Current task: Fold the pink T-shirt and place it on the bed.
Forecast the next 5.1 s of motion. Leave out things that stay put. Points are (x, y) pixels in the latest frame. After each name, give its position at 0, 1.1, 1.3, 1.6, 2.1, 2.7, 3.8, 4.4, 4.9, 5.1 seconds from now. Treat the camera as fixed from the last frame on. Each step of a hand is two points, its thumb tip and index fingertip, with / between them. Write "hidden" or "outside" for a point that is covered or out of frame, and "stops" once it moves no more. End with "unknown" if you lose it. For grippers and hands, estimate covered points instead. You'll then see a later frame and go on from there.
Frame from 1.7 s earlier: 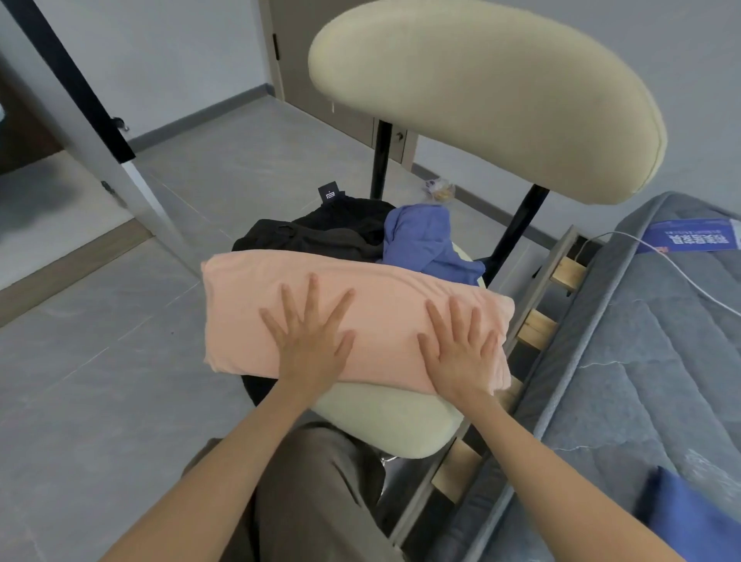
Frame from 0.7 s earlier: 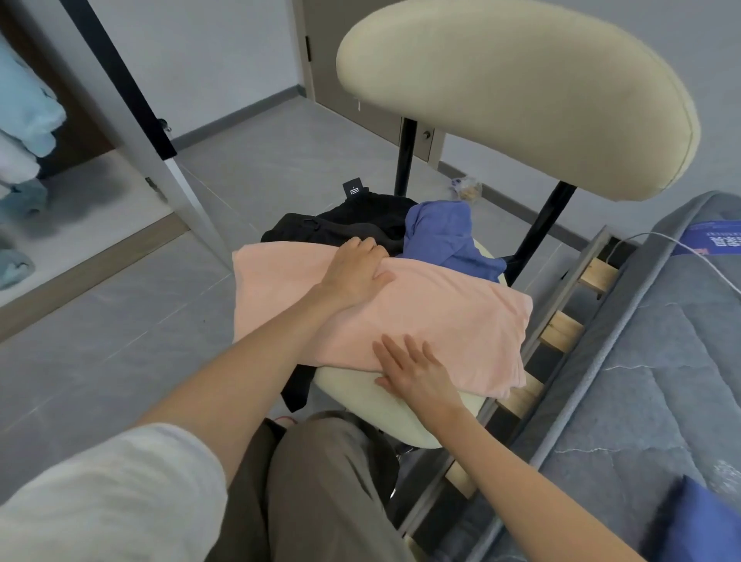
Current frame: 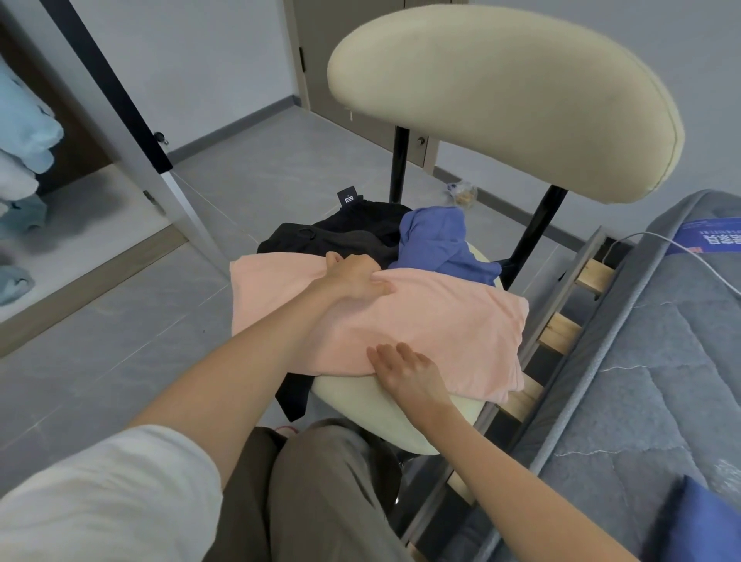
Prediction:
pink T-shirt: (380, 324) (413, 281) (414, 279) (410, 294) (407, 328) (476, 361) (663, 545) (674, 551) outside outside
left hand: (395, 282)/(367, 282) (373, 179)/(365, 198) (355, 172)/(358, 185) (365, 217)/(377, 179) (355, 277)/(355, 253) (497, 218)/(485, 240) (688, 532)/(613, 460) outside/(625, 558) outside outside
right hand: (402, 380)/(383, 361) (529, 258)/(508, 230) (524, 267)/(543, 206) (525, 283)/(536, 212) (518, 314)/(514, 326) outside outside outside outside outside

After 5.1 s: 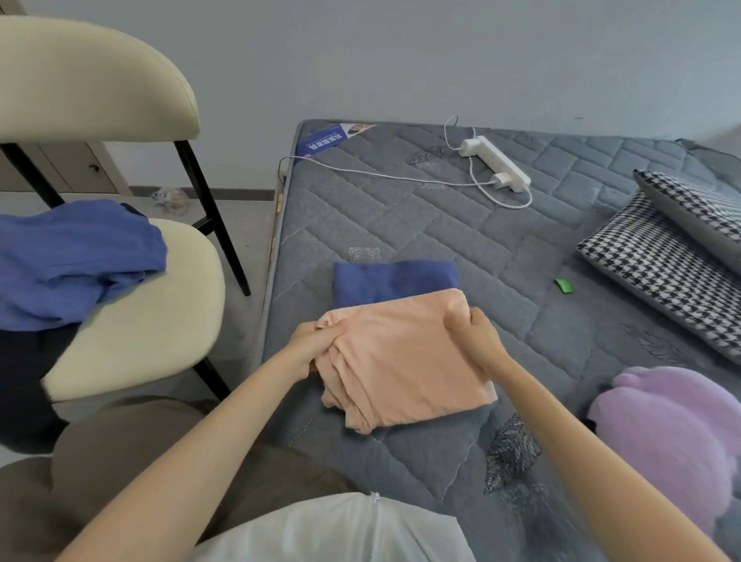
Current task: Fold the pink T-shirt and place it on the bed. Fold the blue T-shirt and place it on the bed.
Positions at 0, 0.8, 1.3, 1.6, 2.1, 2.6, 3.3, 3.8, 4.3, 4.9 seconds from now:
pink T-shirt: (403, 359) (408, 399) (408, 399) (408, 399) (408, 399) (420, 423) (404, 322) (388, 309) (319, 267) (319, 267)
folded blue garment: (394, 282) (397, 276) (402, 252) (411, 266) (408, 368) (404, 369) (391, 266) (375, 262) (346, 258) (346, 258)
left hand: (348, 320)/(340, 328) (350, 283)/(342, 299) (360, 248)/(352, 247) (363, 261)/(353, 254) (361, 366)/(350, 329) (374, 353)/(347, 350) (349, 253)/(344, 256) (324, 260)/(312, 257) (256, 235)/(251, 225) outside
right hand: (449, 313)/(456, 326) (434, 276)/(453, 295) (435, 265)/(444, 269) (453, 274)/(470, 276) (452, 363)/(468, 354) (438, 356)/(462, 367) (426, 259)/(432, 263) (421, 263)/(438, 254) (362, 226)/(358, 211) (140, 256)/(130, 244)

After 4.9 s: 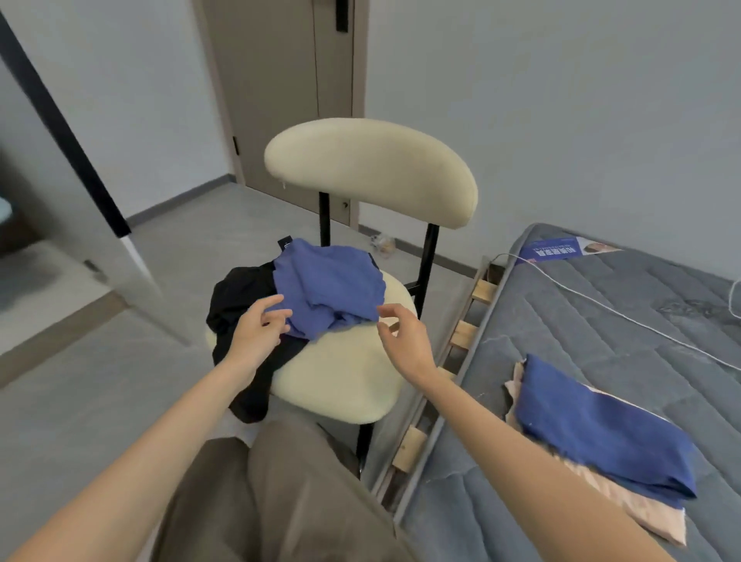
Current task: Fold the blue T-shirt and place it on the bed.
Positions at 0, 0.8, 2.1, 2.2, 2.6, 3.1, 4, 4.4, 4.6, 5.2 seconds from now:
blue T-shirt: (328, 287) (315, 290) (308, 211) (310, 202) (310, 317) (285, 303) (292, 327) (290, 314) (290, 298) (285, 293)
left hand: (280, 313)/(281, 295) (245, 295)/(251, 278) (318, 258)/(281, 243) (276, 233)/(267, 239) (192, 148)/(205, 142) (174, 97)/(197, 87) (231, 116)/(241, 138) (251, 69)/(262, 85) (209, 31)/(223, 47) (31, 128)/(47, 151)
right hand: (382, 322)/(378, 308) (331, 263)/(321, 266) (347, 3)/(326, 17) (359, 2)/(339, 16) (299, 191)/(281, 152) (262, 95)/(241, 114) (306, 159)/(313, 131) (275, 299)/(294, 272) (289, 320)/(315, 289) (368, 207)/(375, 214)

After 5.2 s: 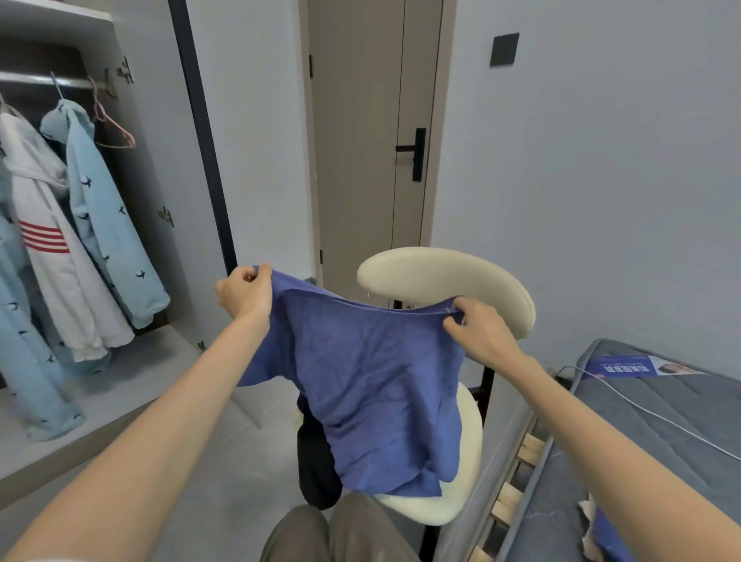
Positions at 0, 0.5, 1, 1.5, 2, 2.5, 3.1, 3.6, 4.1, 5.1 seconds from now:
blue T-shirt: (373, 382) (366, 378) (342, 325) (321, 298) (340, 311) (379, 352) (382, 328) (394, 275) (393, 312) (390, 396)
left hand: (259, 267)/(264, 279) (298, 267)/(283, 273) (243, 183)/(248, 179) (191, 83)/(194, 78) (205, 78)/(196, 69) (291, 162)/(289, 159) (317, 183)/(327, 181) (270, 58)/(279, 43) (273, 71)/(280, 57) (343, 302)/(349, 301)
right hand: (450, 321)/(456, 327) (463, 277)/(450, 263) (463, 204)/(448, 226) (456, 107)/(432, 105) (479, 77)/(455, 84) (471, 153)/(461, 162) (487, 191)/(471, 174) (559, 68)/(548, 30) (554, 70)/(543, 39) (446, 307)/(442, 303)

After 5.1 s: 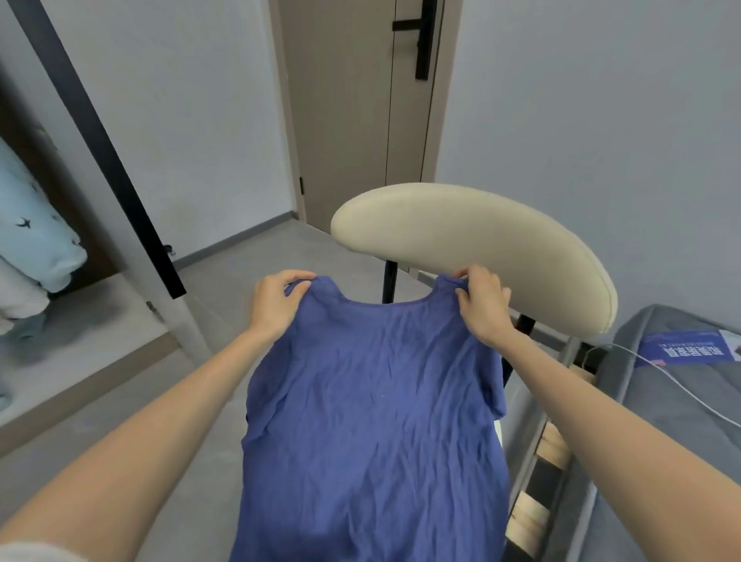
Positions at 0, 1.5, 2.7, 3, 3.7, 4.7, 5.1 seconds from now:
blue T-shirt: (376, 429) (357, 489) (346, 472) (343, 474) (347, 478) (358, 478) (352, 484)
left hand: (304, 282)/(314, 277) (276, 368)/(264, 376) (310, 430)/(327, 418) (287, 427)/(283, 403) (277, 442)/(304, 429) (282, 417)/(290, 460) (276, 429)/(280, 435)
right hand: (466, 286)/(459, 278) (334, 393)/(344, 374) (351, 329)/(342, 326) (286, 372)/(279, 354) (376, 362)/(371, 363) (341, 345)/(347, 332) (339, 334)/(343, 348)

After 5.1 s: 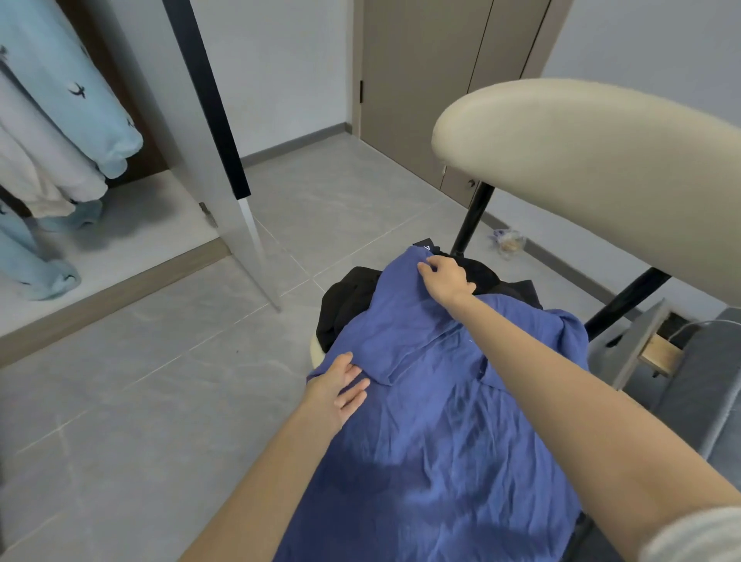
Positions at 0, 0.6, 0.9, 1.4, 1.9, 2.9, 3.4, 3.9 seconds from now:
blue T-shirt: (434, 423) (431, 407) (434, 417) (462, 434) (460, 414) (462, 392) (474, 395) (474, 402)
left hand: (355, 354)/(357, 361) (330, 349)/(328, 351) (345, 345)/(343, 353) (468, 364)/(469, 348) (513, 361)/(500, 365) (521, 327)/(524, 302) (514, 333)/(518, 310) (488, 300)/(500, 286)
right hand: (425, 263)/(431, 279) (403, 252)/(395, 244) (428, 259)/(421, 246) (567, 369)/(559, 347) (567, 394)/(550, 357) (573, 362)/(568, 372) (661, 366)/(674, 364) (549, 389)/(525, 356)

